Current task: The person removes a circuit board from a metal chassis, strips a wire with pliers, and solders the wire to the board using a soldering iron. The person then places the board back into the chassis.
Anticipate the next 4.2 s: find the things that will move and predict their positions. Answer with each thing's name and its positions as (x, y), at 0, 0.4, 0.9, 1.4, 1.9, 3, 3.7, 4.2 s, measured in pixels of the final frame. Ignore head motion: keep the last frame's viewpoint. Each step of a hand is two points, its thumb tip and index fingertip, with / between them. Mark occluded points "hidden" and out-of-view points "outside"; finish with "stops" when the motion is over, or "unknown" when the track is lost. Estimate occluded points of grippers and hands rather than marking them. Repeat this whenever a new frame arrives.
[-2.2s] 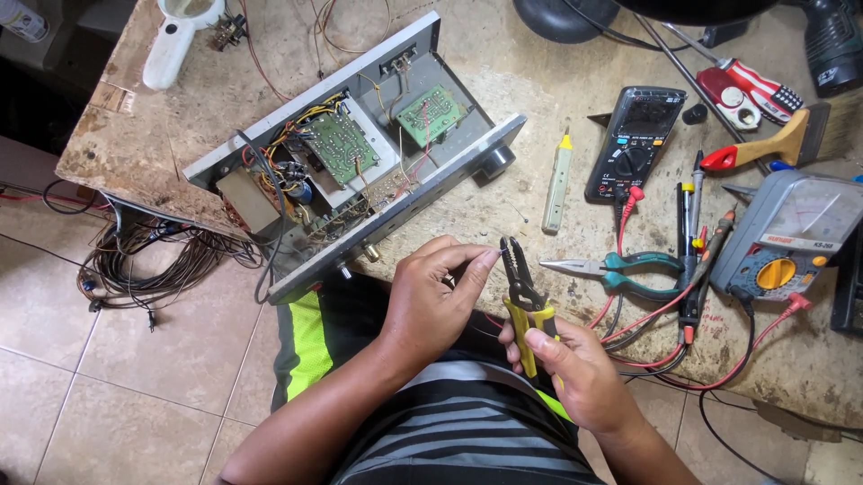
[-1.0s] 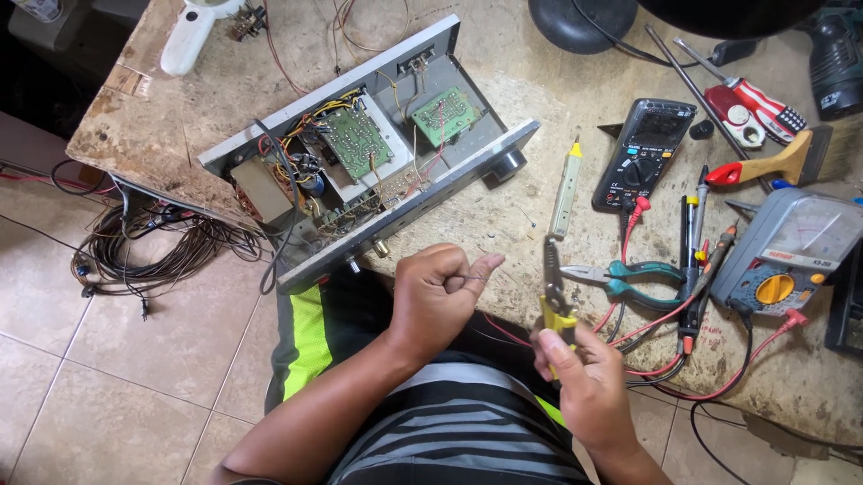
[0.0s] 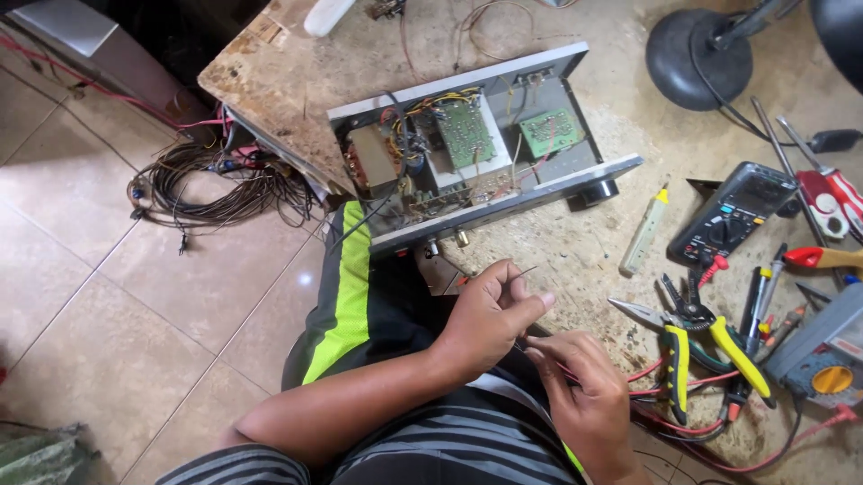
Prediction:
short thin black wire: (520, 273) (375, 274) (388, 262) (391, 263) (510, 355) (574, 290) (570, 294) (560, 254)
thin silver solder wire: hidden hidden hidden (483, 320) (559, 307) hidden (623, 275) (574, 256)
left hand: (549, 296)/(516, 301) (400, 267)/(360, 295) (407, 257)/(373, 281) (408, 264)/(373, 290) (512, 370)/(499, 366) (573, 301)/(553, 300) (575, 303)/(555, 303) (566, 270)/(544, 276)
right hand: (529, 355)/(528, 340) (483, 354)/(481, 342) (435, 316)/(444, 296) (462, 344)/(455, 338) (573, 320)/(539, 286) (731, 235)/(741, 233) (751, 241)/(757, 226) (581, 260)/(574, 256)

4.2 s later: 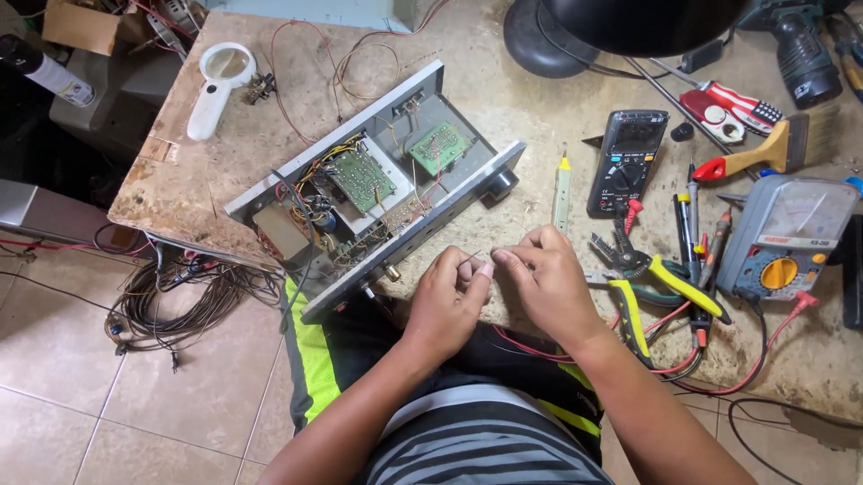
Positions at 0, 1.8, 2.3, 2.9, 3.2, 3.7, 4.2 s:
short thin black wire: (475, 256) (513, 248) stops
thin silver solder wire: (491, 252) (533, 229) stops
left hand: (486, 269)/(469, 282) (509, 252)/(508, 254) stops

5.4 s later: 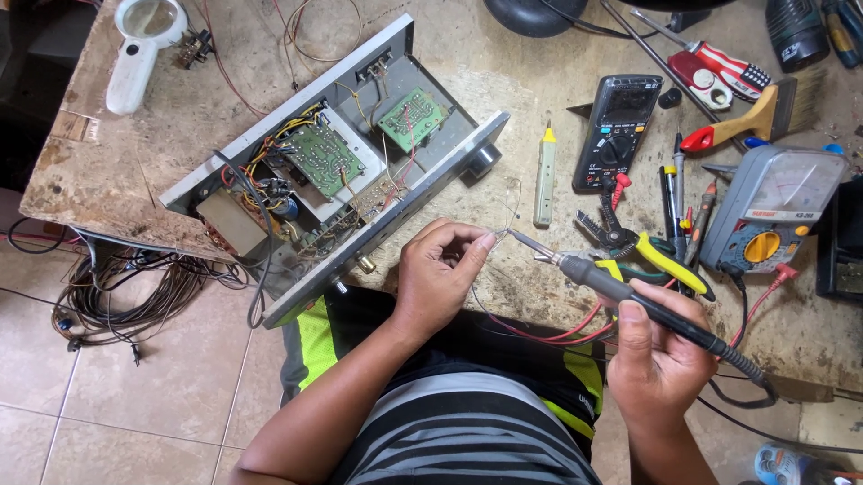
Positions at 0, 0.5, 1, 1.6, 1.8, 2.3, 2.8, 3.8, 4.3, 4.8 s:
short thin black wire: (494, 237) (493, 238) (472, 282) (473, 287) (456, 262) (465, 220) (456, 208) (454, 210) stops
grey and black soldering iron: (612, 286) (612, 286) (587, 279) (561, 280) (561, 263) (569, 234) (633, 291) (602, 297) stops
left hand: (490, 239)/(488, 239) (490, 241)/(488, 240) (479, 232)/(480, 235) (475, 239)/(471, 224) (482, 265)/(472, 234) (486, 256)/(491, 254) (483, 240)/(486, 229) stops
right hand: (628, 306)/(637, 286) (629, 307)/(636, 289) (558, 324)/(580, 308) (517, 324)/(551, 313) (513, 308)/(546, 291) (524, 268)/(558, 249) (657, 321)/(660, 295) (624, 318)/(626, 295) stops

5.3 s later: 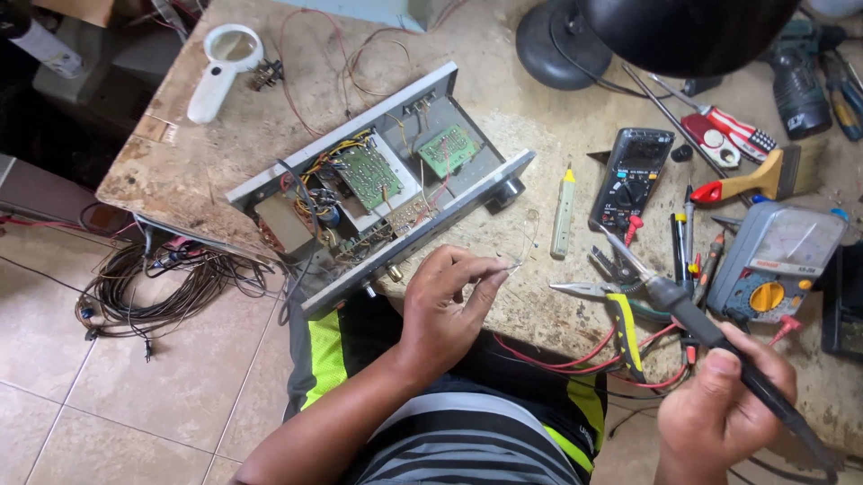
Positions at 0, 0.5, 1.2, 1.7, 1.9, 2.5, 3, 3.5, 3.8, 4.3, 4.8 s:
short thin black wire: (507, 267) (411, 210) (400, 159) (414, 165) (420, 167) (433, 173) (437, 178) (441, 184) (443, 187) hidden hidden
grey and black soldering iron: (694, 321) (723, 321) (685, 256) (680, 240) (684, 239) (596, 194) (632, 195) (569, 169) (527, 153) (515, 146) (501, 149)
left hand: (501, 275)/(504, 265) (403, 226)/(403, 212) (395, 159)/(392, 160) (386, 193)/(420, 167) (397, 203)/(441, 172) (385, 201)/(404, 192) (398, 196)/(433, 182) (386, 209)/(408, 205) (390, 207)/(407, 204) (388, 209)/(407, 208) (384, 209)/(408, 215)
right hand: (727, 358)/(736, 337) (752, 353)/(759, 329) (718, 282)/(722, 258) (716, 259)/(718, 240) (724, 252)/(714, 244) (630, 188)/(631, 181) (664, 191)/(660, 189) (602, 157)/(595, 150) (546, 138)/(543, 139) (520, 133)/(519, 137) (505, 139)/(504, 144)

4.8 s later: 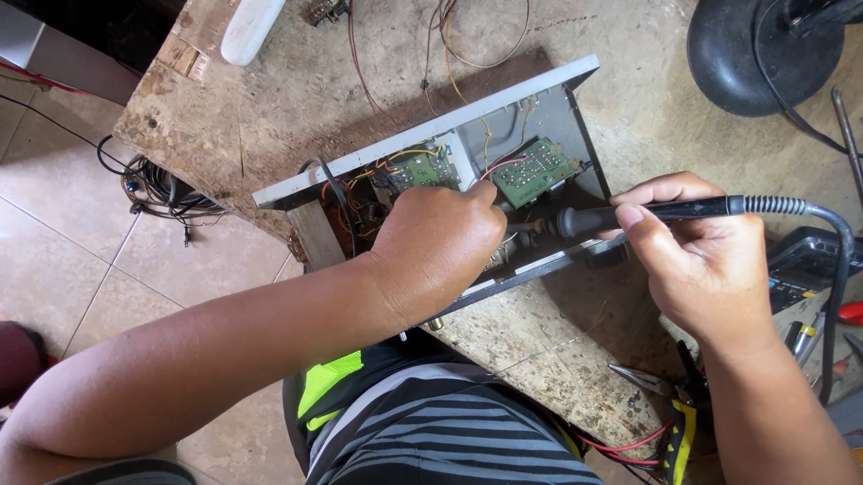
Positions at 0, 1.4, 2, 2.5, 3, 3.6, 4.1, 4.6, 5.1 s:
grey and black soldering iron: (614, 217) (614, 219) (614, 220) (627, 225) (745, 263) (821, 351) (838, 288) (662, 116) (636, 95)
left hand: (437, 230)/(463, 247) (476, 253)/(468, 233) (465, 235)/(466, 239) (456, 232)/(466, 241) (453, 230)/(465, 241) (464, 226)/(466, 235) (465, 230)/(465, 235) (482, 230)/(477, 221) (479, 234)/(479, 226)
right hand: (625, 207)/(621, 209) (625, 218)/(615, 213) (625, 213)/(618, 214) (649, 216)/(640, 213) (804, 281)/(797, 261) (854, 408)/outside (793, 311)/(804, 295) (577, 194)/(624, 143) (567, 193)/(599, 124)

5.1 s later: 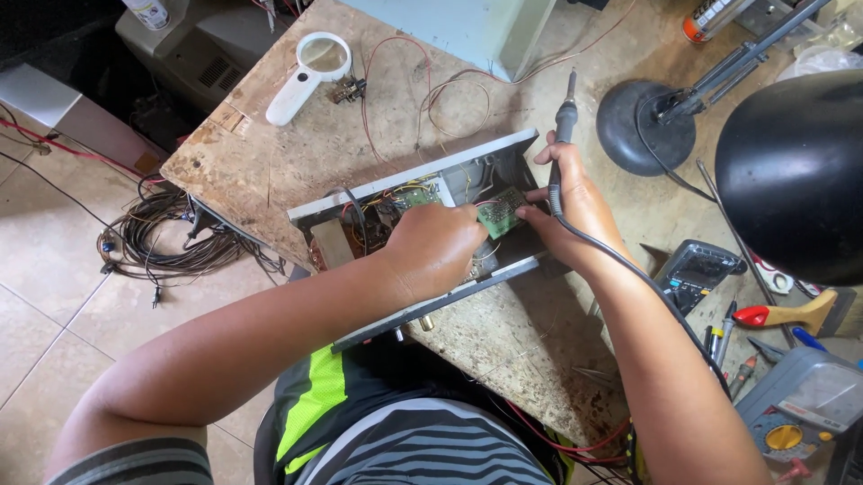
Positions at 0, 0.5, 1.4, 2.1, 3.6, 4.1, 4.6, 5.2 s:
short thin black wire: hidden hidden (483, 205) (509, 192) (504, 196) stops
grey and black soldering iron: (561, 145) (562, 152) (571, 147) (574, 148) (674, 235) (623, 245) (608, 244) (603, 242)
small green circuit board: (502, 212) (502, 213) (506, 217) (509, 217) (518, 217) stops
left hand: (461, 248)/(460, 243) (454, 251)/(464, 250) (484, 216)/(495, 218) (500, 193)/(492, 195) (505, 198)/(489, 215) stops
right hand: (524, 214)/(540, 163) (525, 214)/(544, 167) (532, 216)/(551, 167) (537, 217)/(552, 166) (690, 266)/(683, 255) (643, 254)/(634, 242) (627, 246)/(616, 232) (622, 248)/(613, 232)

